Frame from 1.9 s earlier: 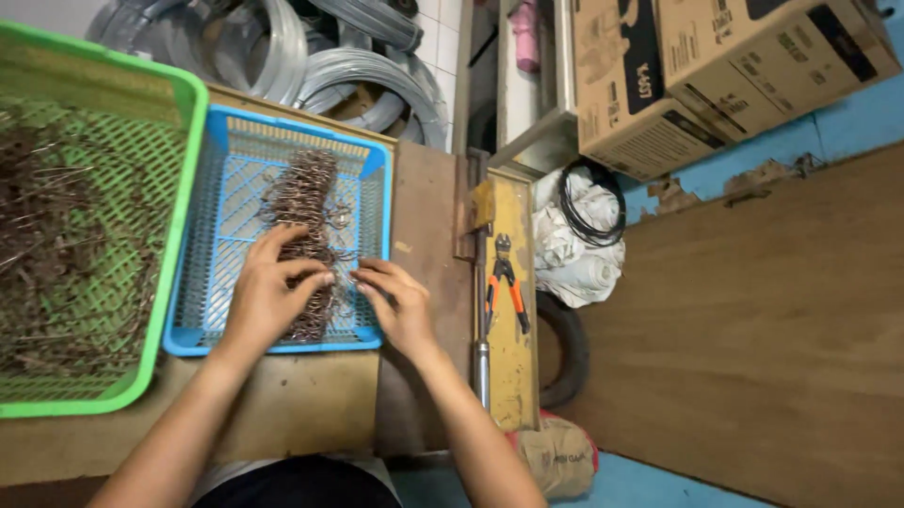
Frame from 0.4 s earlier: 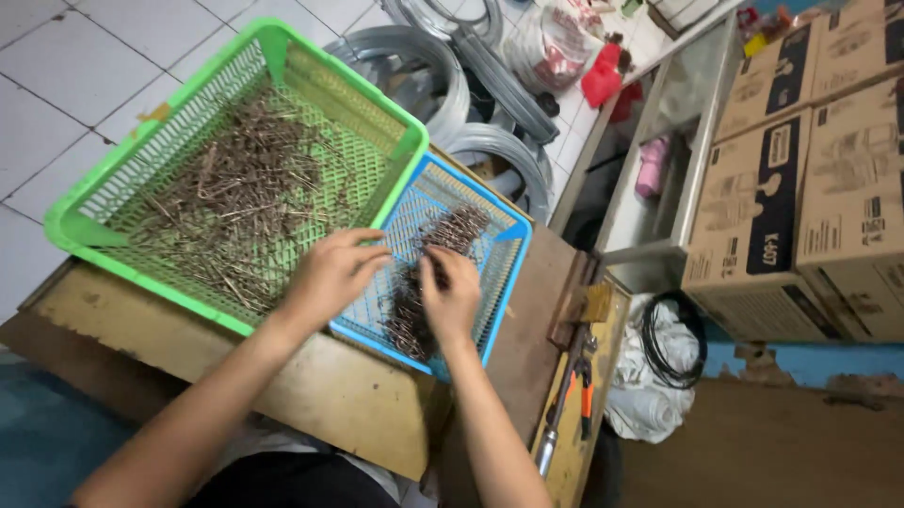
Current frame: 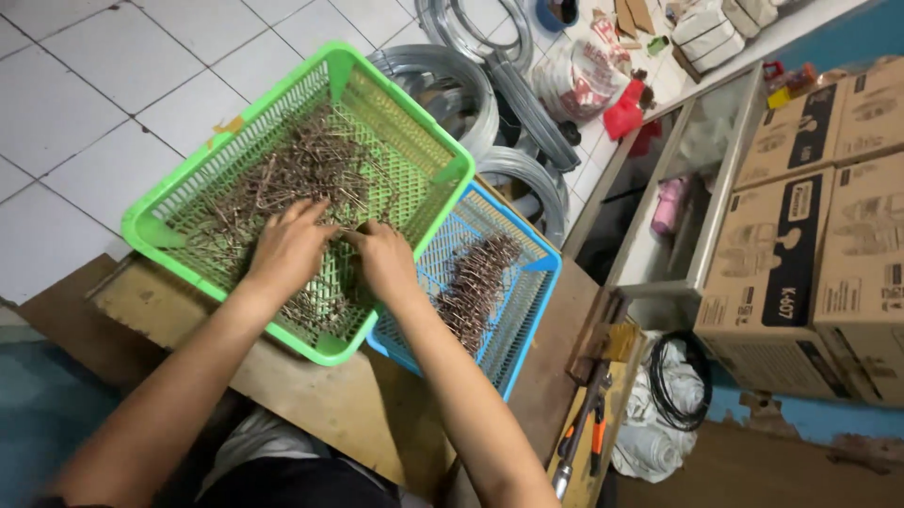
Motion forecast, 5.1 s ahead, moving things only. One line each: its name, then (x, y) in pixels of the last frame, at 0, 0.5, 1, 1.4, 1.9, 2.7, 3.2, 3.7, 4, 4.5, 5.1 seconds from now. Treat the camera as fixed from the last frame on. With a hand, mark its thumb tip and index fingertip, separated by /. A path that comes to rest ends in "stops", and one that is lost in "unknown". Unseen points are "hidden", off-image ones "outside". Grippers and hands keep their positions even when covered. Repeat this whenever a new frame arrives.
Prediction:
metal lever handle of bending press: (583, 416) (583, 416) (583, 416) (583, 416) (583, 416) (607, 442) (610, 441) (599, 433) (594, 435) (599, 432) (596, 420)
copper-colored wire piece: hidden (365, 217) (402, 229) (478, 270) (581, 339) (588, 349) (591, 356) (594, 357) (598, 358) stops
left hand: (318, 250)/(335, 230) (320, 254)/(329, 236) (376, 235)/(385, 226) (465, 271)/(466, 267) (567, 335)/(566, 332) (577, 343)/(575, 338) (586, 354)/(585, 351) (592, 355)/(590, 352) (598, 357)/(595, 354) (618, 359)/(621, 335) (605, 362)/(605, 354)
right hand: (352, 256)/(346, 242) (381, 210)/(384, 201) (427, 228)/(428, 219) (502, 276)/(501, 267) (583, 402)/(613, 399) (589, 463)/(596, 479) (591, 463)/(597, 475) (578, 458)/(584, 472) (576, 454)/(563, 450) (608, 429)/(559, 457) (593, 428)/(548, 460)

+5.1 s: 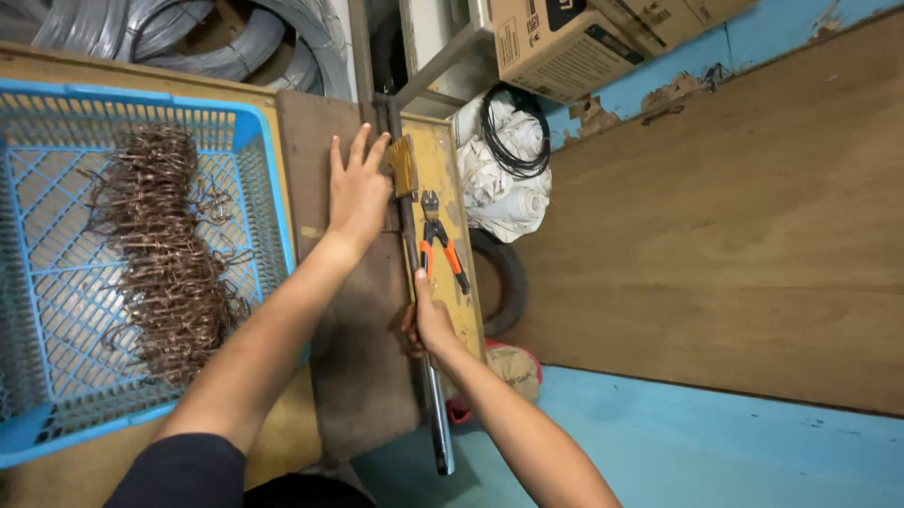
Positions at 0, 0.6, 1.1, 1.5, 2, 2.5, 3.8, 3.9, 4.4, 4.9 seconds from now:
metal lever handle of bending press: (415, 265) (412, 264) (412, 266) (413, 267) (412, 277) (447, 284) (408, 285) stops
copper-colored wire piece: (389, 193) (389, 192) (389, 193) (391, 198) (393, 204) (396, 209) (201, 308) (197, 297) hidden hidden
left hand: (393, 196)/(388, 187) (386, 191)/(387, 188) (389, 193)/(388, 190) (389, 187)/(387, 174) (387, 185)/(382, 175) (392, 214)/(392, 207) (180, 315)/(181, 307) (160, 303)/(165, 297) (96, 365)/(106, 350) outside
right hand: (419, 272)/(398, 330) (416, 271)/(395, 330) (419, 275)/(400, 326) (417, 274)/(396, 331) (408, 300)/(418, 303) (442, 292)/(452, 302) (229, 320)/(220, 307) (241, 303)/(239, 289) (199, 263)/(200, 243) outside

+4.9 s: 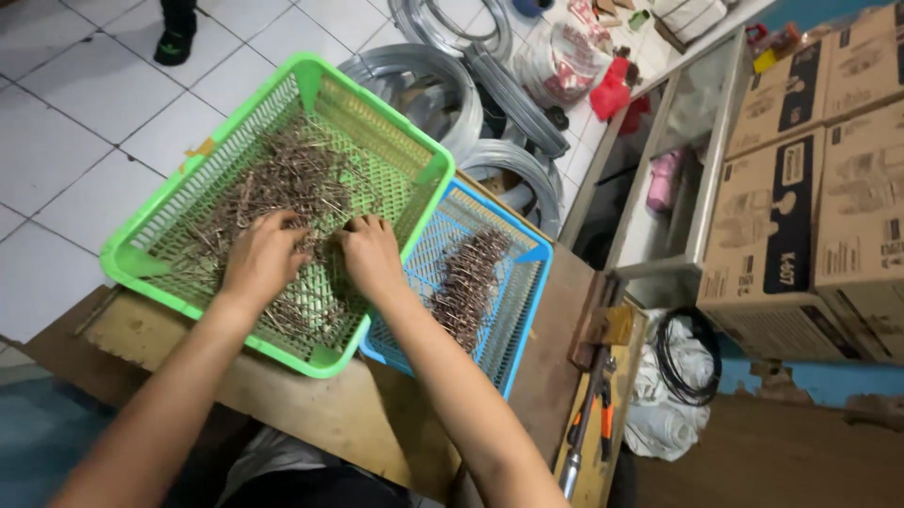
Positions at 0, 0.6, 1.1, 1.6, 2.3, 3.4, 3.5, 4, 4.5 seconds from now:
metal lever handle of bending press: (585, 412) (585, 412) (585, 412) (585, 412) (597, 421) (630, 430) (630, 429) (623, 426) (614, 424)
copper-colored wire piece: hidden hidden (455, 270) (548, 333) (586, 329) (581, 330) (586, 333) stops
left hand: (303, 260)/(307, 237) (310, 263)/(301, 218) (439, 275)/(448, 268) (531, 328)/(532, 327) (575, 325)/(570, 321) (574, 318)/(568, 313) (580, 324)/(575, 320) (584, 328)/(581, 325) (581, 338)/(579, 332)
right hand: (343, 245)/(337, 241) (344, 233)/(344, 227) (464, 271)/(460, 268) (554, 345)/(560, 337) (579, 449)/(586, 460) (616, 455)/(622, 463) (616, 456)/(621, 464) (607, 455)/(612, 460) (595, 456)/(602, 460)

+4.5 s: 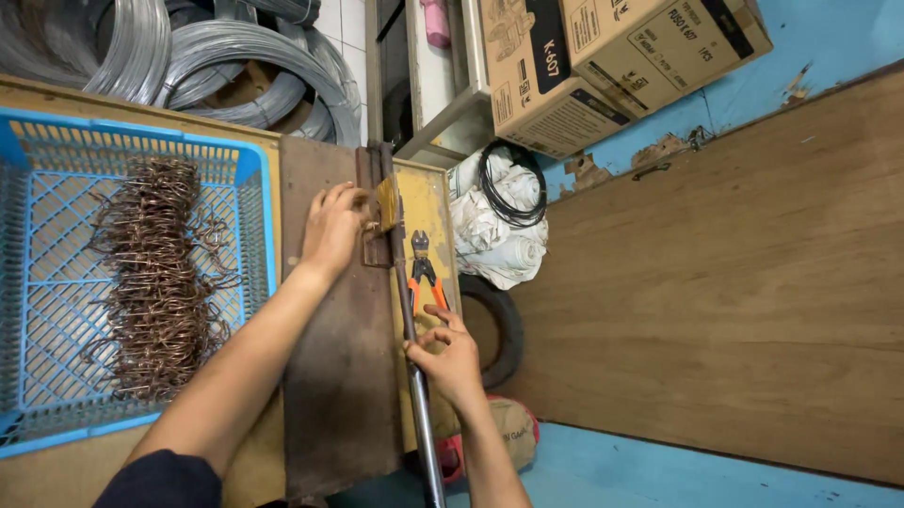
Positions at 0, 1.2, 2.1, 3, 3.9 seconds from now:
metal lever handle of bending press: (407, 310) (402, 302) (393, 296) (398, 315) (437, 305)
copper-colored wire piece: (376, 226) (379, 222) (376, 220) (377, 222) (374, 260)
left hand: (366, 227)/(364, 222) (375, 226)/(374, 221) (372, 213)/(370, 204) (375, 210)/(370, 210) (370, 261)/(368, 257)
right hand: (406, 349)/(416, 348) (410, 294)/(397, 348) (389, 294)/(379, 342) (391, 343)/(404, 348) (434, 323)/(441, 326)

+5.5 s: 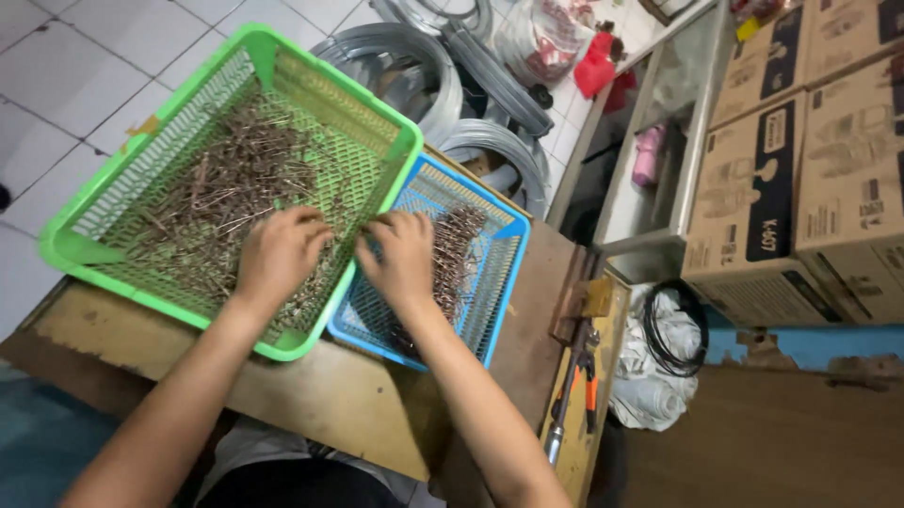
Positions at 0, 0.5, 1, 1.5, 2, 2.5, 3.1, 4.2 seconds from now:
metal lever handle of bending press: (566, 387) (566, 387) (566, 387) (567, 387) (568, 387) (593, 398) (595, 395) (576, 392)
copper-colored wire piece: hidden hidden (387, 230) (522, 311) (570, 321) (556, 306) (557, 306) (569, 316)
left hand: (328, 235)/(327, 231) (305, 237)/(302, 225) (314, 218)/(317, 210) (509, 306)/(515, 302) (551, 317)/(554, 315) (543, 302)/(545, 298) (541, 298)/(540, 294) (564, 310)/(565, 307)
right hand: (358, 243)/(364, 231) (343, 218)/(346, 225) (417, 239)/(414, 240) (537, 313)/(530, 323) (558, 411)/(561, 417) (583, 420)/(592, 429) (583, 420)/(590, 427) (561, 419)/(570, 426)

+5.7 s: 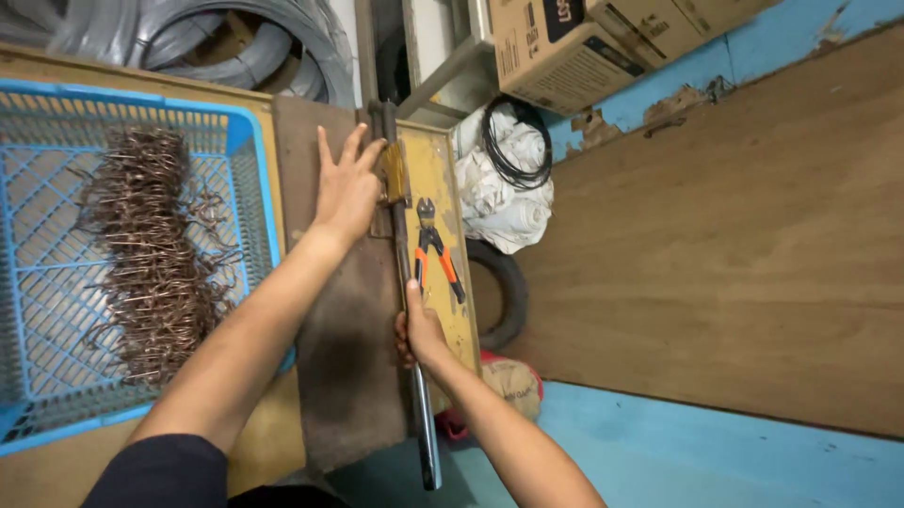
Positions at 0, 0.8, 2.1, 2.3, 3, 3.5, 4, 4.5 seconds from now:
metal lever handle of bending press: (405, 275) (403, 277) (455, 281) (455, 284) (403, 297) stops
copper-colored wire piece: (384, 198) (380, 201) (383, 209) (388, 219) (242, 316) (154, 225) (141, 221) hidden
left hand: (381, 192)/(378, 185) (381, 191)/(380, 192) (380, 211)/(376, 204) (382, 221)/(380, 219) (238, 327)/(243, 321) (122, 229)/(118, 219) (113, 236)/(120, 222) outside
right hand: (410, 281)/(399, 339) (406, 284)/(385, 337) (449, 274)/(454, 287) (447, 280)/(451, 291) (381, 299)/(409, 270) (178, 232)/(164, 225) (174, 232)/(162, 226) outside

